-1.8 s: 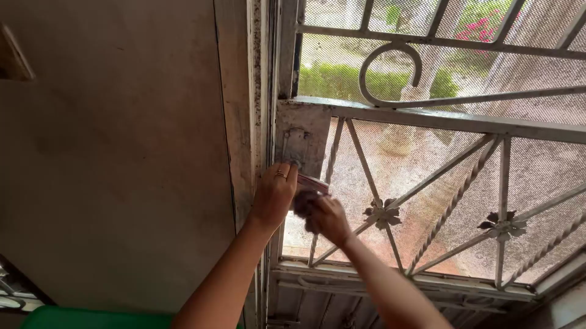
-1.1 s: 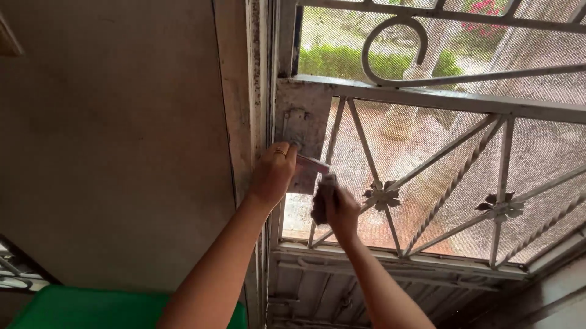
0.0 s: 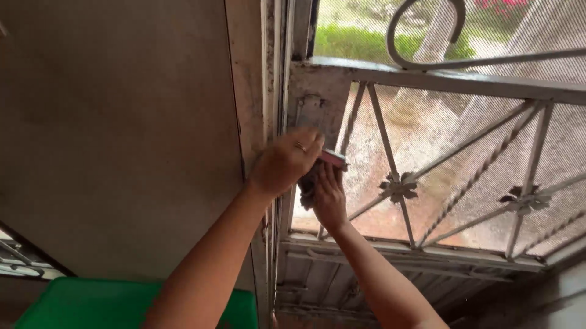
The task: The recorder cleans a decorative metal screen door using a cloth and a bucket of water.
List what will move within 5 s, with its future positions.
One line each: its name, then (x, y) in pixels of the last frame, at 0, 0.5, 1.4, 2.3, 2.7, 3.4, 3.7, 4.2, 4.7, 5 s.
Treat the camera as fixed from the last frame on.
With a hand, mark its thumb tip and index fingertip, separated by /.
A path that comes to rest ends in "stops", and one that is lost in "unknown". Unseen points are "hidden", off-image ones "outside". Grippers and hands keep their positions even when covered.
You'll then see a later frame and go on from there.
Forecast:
dark gray cleaning cloth: (309, 186) (302, 181) (352, 196) (335, 189) (324, 223) (372, 102) (374, 141) (378, 148) (389, 175) (479, 163)
left hand: (314, 148)/(318, 135) (308, 149)/(320, 139) (316, 148)/(323, 136) (331, 146)/(329, 138) (329, 144)/(328, 139) (348, 142)/(348, 128) (347, 140)/(348, 127) (364, 129)/(362, 118) (361, 137)/(363, 126) (387, 149)/(388, 138)
right hand: (306, 188)/(314, 171) (289, 203)/(283, 188) (360, 198)/(361, 186) (345, 175)/(347, 175) (330, 222)/(330, 220) (367, 102)/(369, 100) (375, 136)/(381, 133) (378, 135)/(385, 127) (388, 172)/(393, 168) (506, 149)/(507, 150)

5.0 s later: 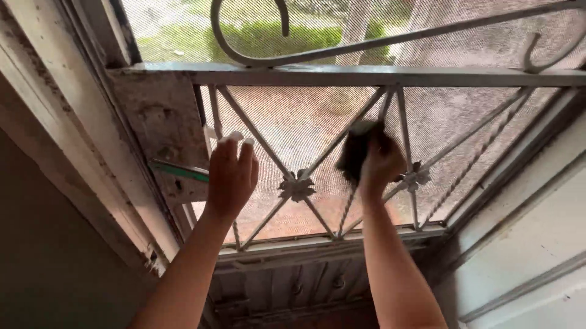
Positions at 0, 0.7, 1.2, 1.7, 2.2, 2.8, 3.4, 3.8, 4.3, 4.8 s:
dark gray cleaning cloth: (357, 150) (315, 168) (313, 171) (394, 118) (365, 164) (347, 215) (333, 254) (324, 246) (302, 249) (321, 260)
left hand: (252, 152)/(250, 140) (268, 149)/(254, 147) (269, 149)/(259, 151) (304, 180)/(295, 178) (303, 183)/(297, 184) (302, 185)/(298, 182) (263, 251)/(259, 243) (252, 252)/(247, 235) (250, 249)/(246, 234) (261, 253)/(248, 232)
right hand: (376, 134)/(379, 134) (322, 150)/(332, 153) (322, 158)/(329, 163) (398, 108)/(413, 102) (361, 161)/(370, 162) (343, 213)/(351, 214) (340, 260)/(338, 246) (324, 252)/(328, 242) (305, 253)/(306, 246) (323, 256)/(324, 249)

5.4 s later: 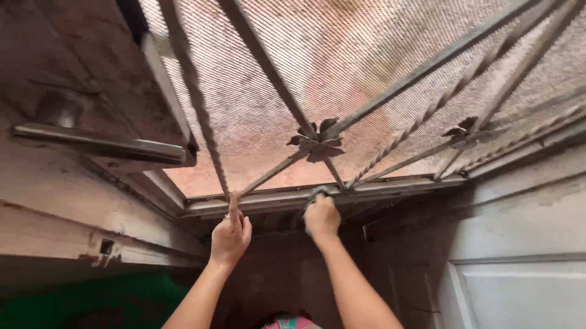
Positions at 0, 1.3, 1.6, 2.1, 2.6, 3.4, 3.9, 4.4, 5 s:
dark gray cleaning cloth: (316, 196) (274, 200) (257, 199) (264, 200) (221, 215) (217, 212) (212, 209) (213, 209) (191, 214)
left hand: (245, 219)/(230, 192) (226, 217)/(221, 194) (217, 214)/(214, 190) (208, 222)/(197, 196) (206, 228)/(186, 203) (202, 231)/(184, 205) (207, 235)/(184, 212) (208, 233)/(187, 213) (198, 235)/(174, 214)
right hand: (314, 202)/(317, 200) (276, 210)/(276, 207) (265, 212)/(262, 205) (268, 213)/(263, 203) (225, 225)/(226, 211) (217, 221)/(223, 213) (212, 219)/(216, 213) (219, 215)/(219, 205) (205, 221)/(198, 207)

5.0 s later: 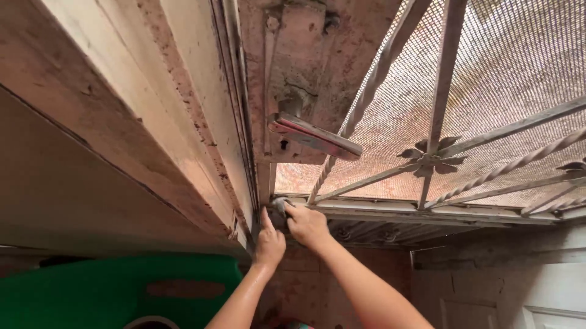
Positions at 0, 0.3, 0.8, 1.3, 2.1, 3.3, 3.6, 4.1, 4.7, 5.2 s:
dark gray cleaning cloth: (279, 209) (276, 208) (277, 219) (290, 207) (274, 217) (349, 246) (275, 291) outside outside outside
left hand: (278, 230)/(259, 207) (281, 229)/(260, 207) (286, 232)/(268, 212) (283, 232)/(268, 212) (278, 237)/(263, 217) (353, 262)/(337, 248) (269, 308)/(256, 302) outside outside outside
right hand: (291, 218)/(285, 203) (282, 217)/(275, 204) (282, 230)/(274, 219) (296, 221)/(293, 209) (282, 221)/(275, 213) (360, 241)/(345, 232) (282, 267)/(275, 280) (211, 328)/(199, 318) outside outside

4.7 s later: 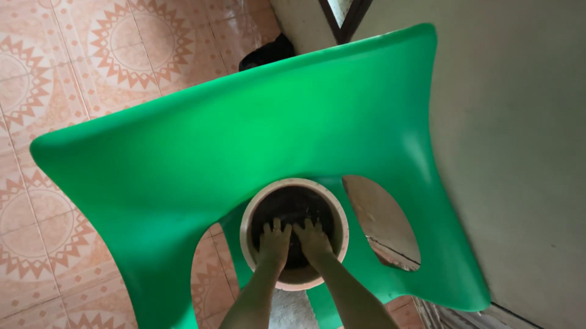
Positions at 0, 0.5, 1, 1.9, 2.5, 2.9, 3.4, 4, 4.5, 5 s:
dark gray cleaning cloth: (293, 232) (292, 230) (305, 228) (298, 226) (303, 226) (302, 223) (298, 224) (307, 225) (438, 317) outside
left hand: (285, 239)/(288, 224) (282, 236)/(284, 229) (297, 243)/(300, 222) (282, 235)/(285, 220) (299, 232)/(305, 218) (291, 236)/(295, 223) (291, 235)/(293, 226) (298, 228)/(297, 209) (425, 295)/(427, 287) outside
right hand: (305, 237)/(296, 226) (302, 236)/(296, 223) (321, 219)/(312, 216) (299, 230)/(296, 234) (291, 246)/(290, 229) (288, 238)/(290, 225) (294, 233)/(293, 225) (308, 240)/(312, 219) outside/(451, 304) outside

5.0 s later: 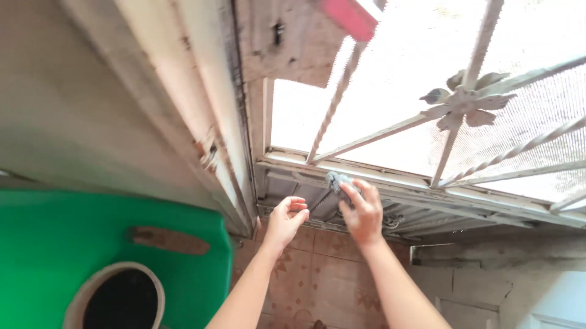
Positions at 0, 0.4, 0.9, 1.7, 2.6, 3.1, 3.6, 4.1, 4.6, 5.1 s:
dark gray cleaning cloth: (340, 185) (325, 173) (287, 164) (477, 202) (540, 246) (553, 222) (516, 238) (503, 249) (501, 255) (533, 244)
left hand: (306, 212)/(304, 202) (292, 204)/(290, 198) (278, 209)/(279, 204) (411, 216)/(406, 211) (454, 229)/(448, 224) (441, 229)/(434, 222) (500, 237)/(492, 222) (509, 225)/(501, 225) (542, 229)/(532, 224) (541, 247)/(530, 239)
right hand: (343, 199)/(346, 182) (328, 185)/(317, 169) (289, 176)/(280, 162) (477, 212)/(469, 196) (543, 246)/(549, 238) (561, 220)/(566, 217) (536, 256)/(538, 236) (515, 248)/(522, 226) (533, 241)/(538, 234) (568, 208)/(571, 208)

